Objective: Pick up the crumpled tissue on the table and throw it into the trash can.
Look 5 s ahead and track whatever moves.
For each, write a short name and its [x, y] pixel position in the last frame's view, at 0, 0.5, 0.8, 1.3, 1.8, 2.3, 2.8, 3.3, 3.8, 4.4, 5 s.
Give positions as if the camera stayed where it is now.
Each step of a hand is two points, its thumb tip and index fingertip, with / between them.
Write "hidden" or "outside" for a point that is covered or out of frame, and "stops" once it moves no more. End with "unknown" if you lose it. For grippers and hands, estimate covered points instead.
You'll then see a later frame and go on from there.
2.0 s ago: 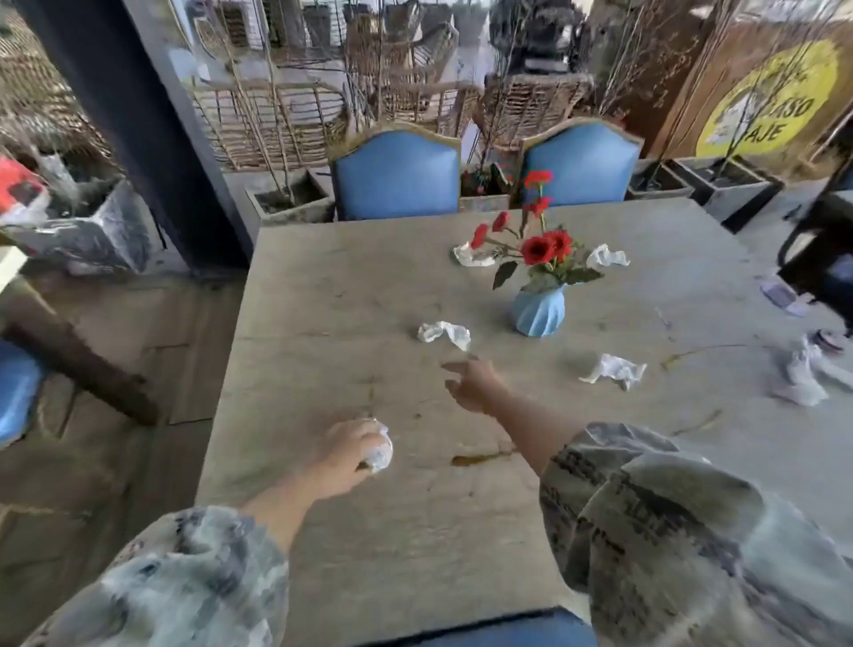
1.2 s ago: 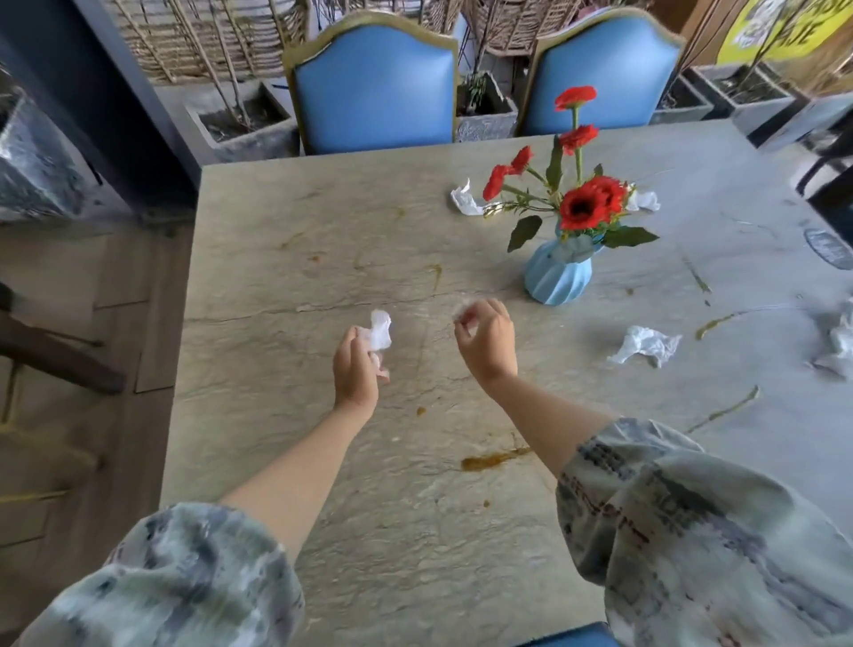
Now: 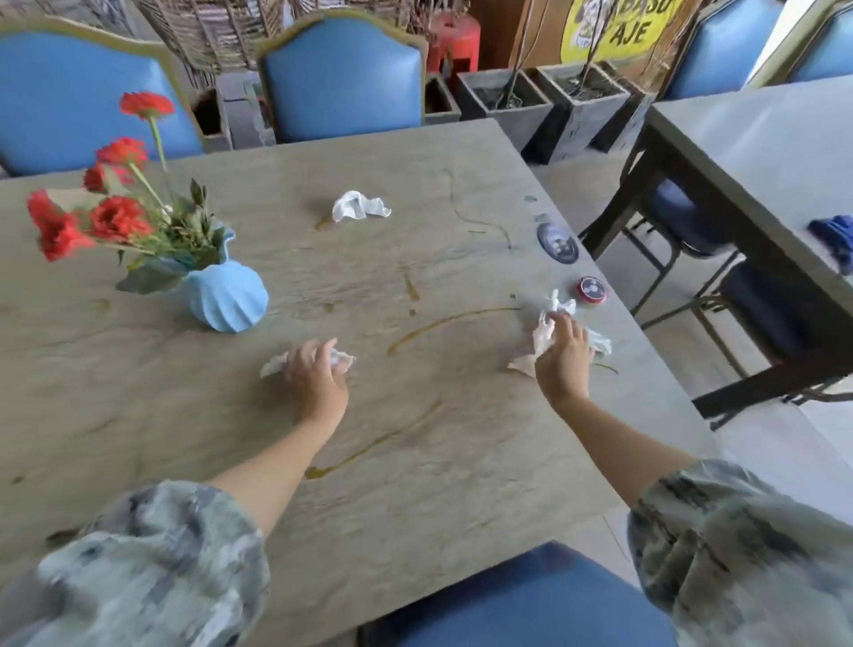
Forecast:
crumpled white tissue: [309, 360] [331, 361] [358, 364] [362, 360] [379, 379] [521, 418] outside outside [790, 86] hidden hidden
crumpled white tissue: [536, 350] [520, 338] hidden hidden hidden hidden hidden hidden hidden hidden hidden
twisted white tissue: [584, 330] [584, 330] [566, 308] [554, 315] [562, 375] [738, 456] hidden hidden hidden hidden hidden
left hand: [336, 366]/[333, 350] [351, 344]/[339, 365] [352, 342]/[349, 341] [385, 362]/[383, 354] [399, 378]/[394, 402] [555, 419]/[551, 404] outside outside [798, 85]/[801, 94] [656, 71]/[660, 93] [519, 77]/[515, 85]
right hand: [559, 357]/[550, 322] [524, 351]/[533, 356] [591, 321]/[585, 302] [554, 329]/[560, 340] [554, 396]/[545, 411] [735, 471]/[724, 475] outside outside outside [720, 35]/[739, 44] [559, 40]/[557, 56]

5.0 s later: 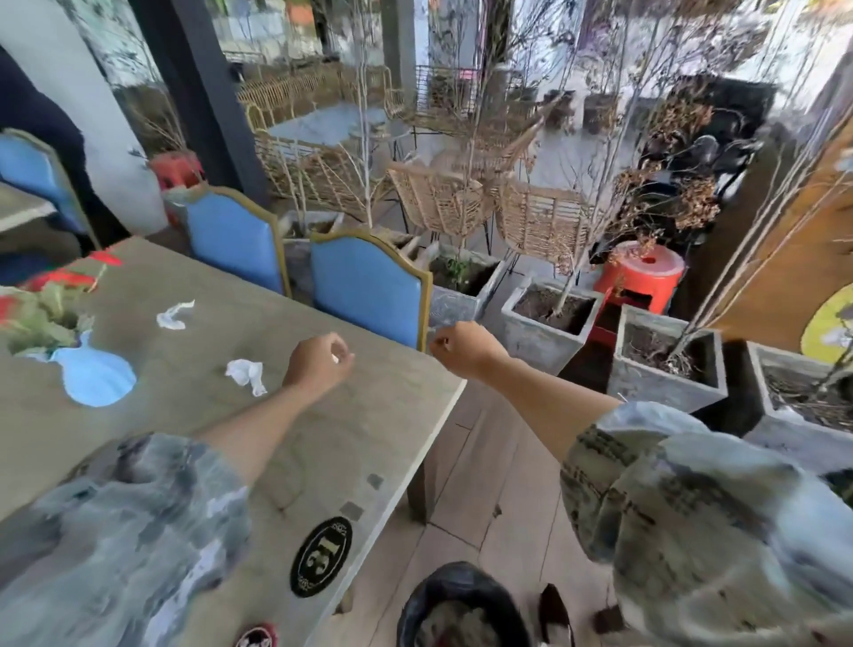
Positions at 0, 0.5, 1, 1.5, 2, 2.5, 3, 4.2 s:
crumpled white tissue: [247, 375] [247, 375] [247, 375] [246, 373] [239, 392] [220, 411] [181, 395] hidden
crumpled white tissue: [175, 316] [175, 316] [175, 316] [175, 316] [175, 316] [175, 316] [175, 338] [427, 460]
left hand: [352, 355]/[345, 360] [343, 330]/[340, 331] [317, 328]/[311, 327] [277, 356]/[262, 357] [257, 369]/[233, 360] [217, 363]/[236, 370] [175, 348]/[175, 355] [509, 525]/[513, 503]
right hand: [437, 343]/[440, 356] [386, 299]/[382, 307] [355, 281]/[356, 287] [313, 289]/[314, 295] [272, 307]/[275, 311] [206, 312]/[188, 310] [183, 337]/[175, 337] [442, 471]/[441, 466]

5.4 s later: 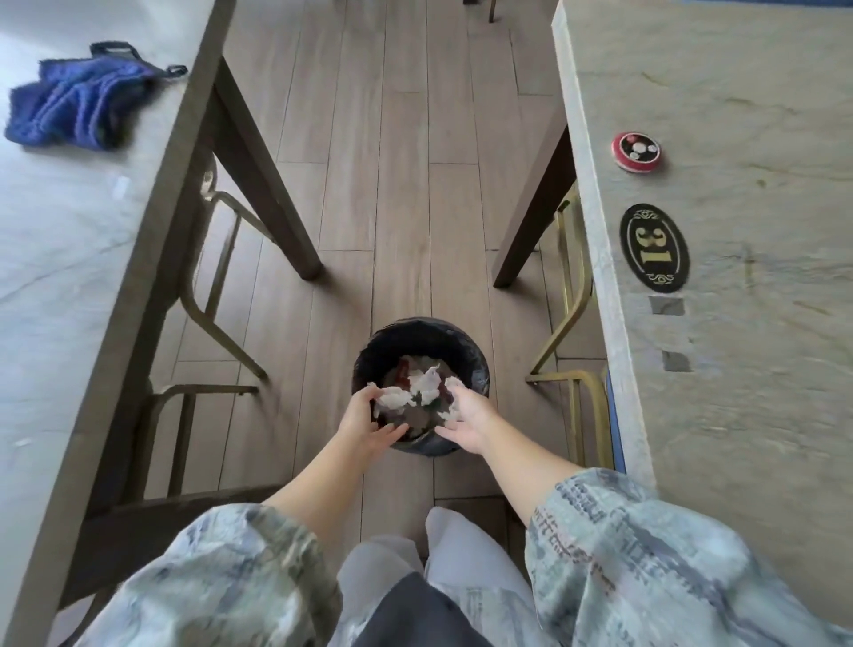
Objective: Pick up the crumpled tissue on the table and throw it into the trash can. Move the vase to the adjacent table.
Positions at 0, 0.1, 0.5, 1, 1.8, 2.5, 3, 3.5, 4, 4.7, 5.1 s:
blue vase with red flowers: outside outside outside outside outside outside outside outside outside [113, 335] [103, 85]
left hand: [389, 392]/[379, 396] [383, 404]/[372, 409] [400, 385]/[397, 374] [738, 256]/[753, 249] outside outside outside outside [737, 607]/[663, 452] outside [19, 293]/outside
right hand: [446, 384]/[450, 394] [449, 397]/[459, 409] [461, 369]/[459, 369] [847, 304]/outside outside outside outside outside outside outside/[147, 311] outside/[104, 14]

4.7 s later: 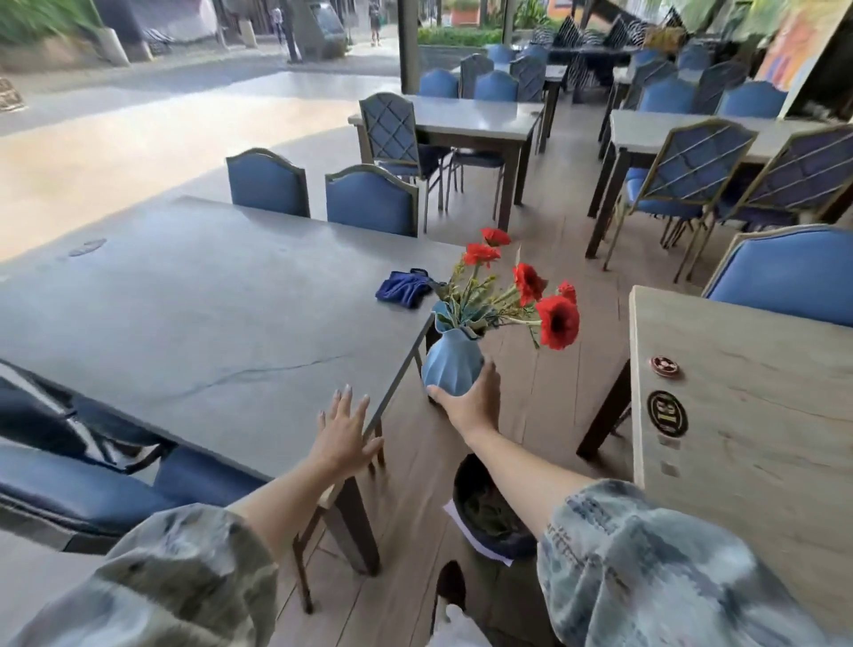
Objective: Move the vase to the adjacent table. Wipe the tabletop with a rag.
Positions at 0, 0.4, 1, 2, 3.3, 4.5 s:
blue vase with red flowers: [453, 362] [437, 291] [439, 257] stops
blue rag with black trim: [405, 288] [405, 288] [405, 288] [400, 310] [736, 589] outside
left hand: [383, 435]/[365, 391] [389, 348]/[378, 321] [402, 281]/[391, 273] [395, 294]/[397, 301] [642, 526]/[632, 481] [691, 510]/[674, 480]
right hand: [429, 383]/[481, 354] [417, 297]/[456, 278] [423, 256]/[451, 245] [415, 306]/[416, 306] [678, 576]/[713, 544] outside

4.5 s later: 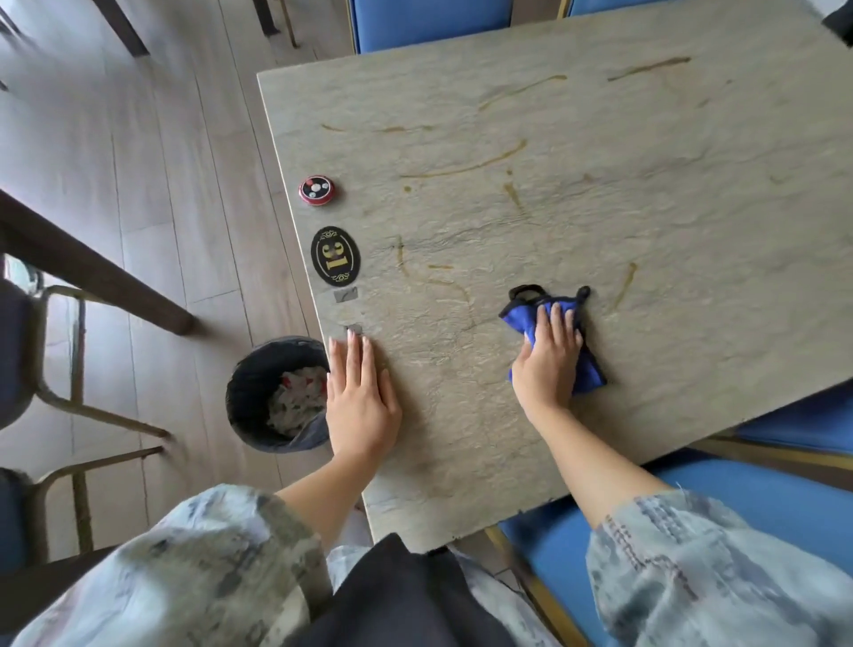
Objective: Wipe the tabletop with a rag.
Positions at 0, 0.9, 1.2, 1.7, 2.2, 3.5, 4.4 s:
blue rag with black trim: [550, 340] [401, 253] [441, 311] [439, 354] [384, 321] [413, 464] [535, 388]
left hand: [381, 372]/[363, 342] [378, 373]/[361, 342] [378, 374]/[361, 342] [354, 384]/[339, 346] [365, 423]/[346, 380] [340, 419]/[335, 378] [409, 428]/[394, 394]
right hand: [527, 342]/[539, 318] [379, 266]/[376, 237] [434, 327]/[413, 304] [421, 377]/[409, 341] [355, 337]/[360, 313] [381, 477]/[390, 435] [506, 401]/[510, 374]

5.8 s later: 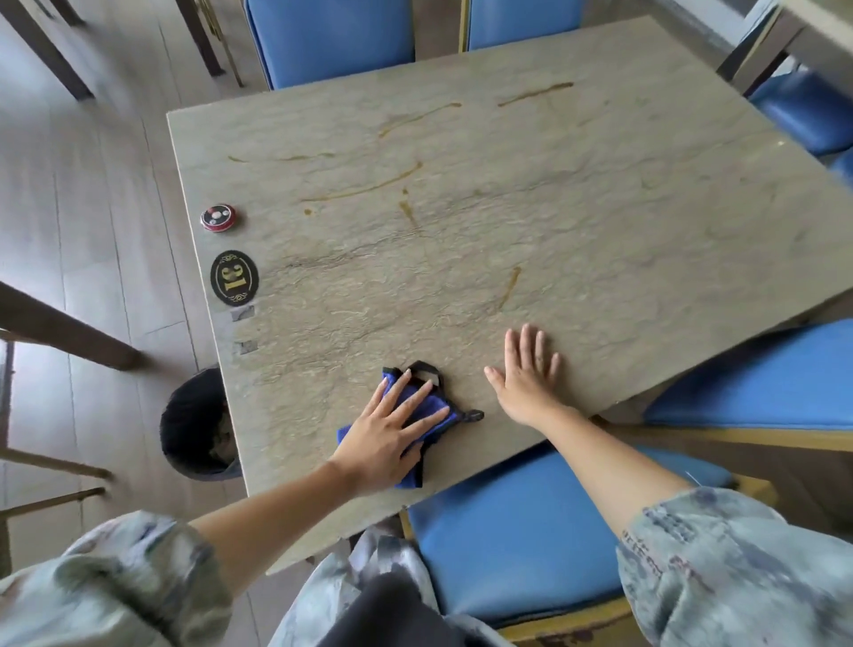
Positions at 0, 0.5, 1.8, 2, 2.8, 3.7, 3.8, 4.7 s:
blue rag with black trim: [400, 424] [427, 380] [502, 315] [494, 295] [440, 318] [389, 237] [426, 235] [432, 214]
left hand: [420, 439]/[442, 406] [463, 375]/[450, 347] [531, 308]/[522, 283] [523, 289]/[517, 267] [456, 315]/[451, 295] [418, 217]/[390, 199] [455, 216]/[429, 196] [451, 196]/[427, 184]
right hand: [487, 365]/[513, 331] [515, 351]/[519, 315] [549, 272]/[552, 252] [551, 272]/[552, 252] [550, 274]/[552, 258] [521, 225]/[516, 216] stops

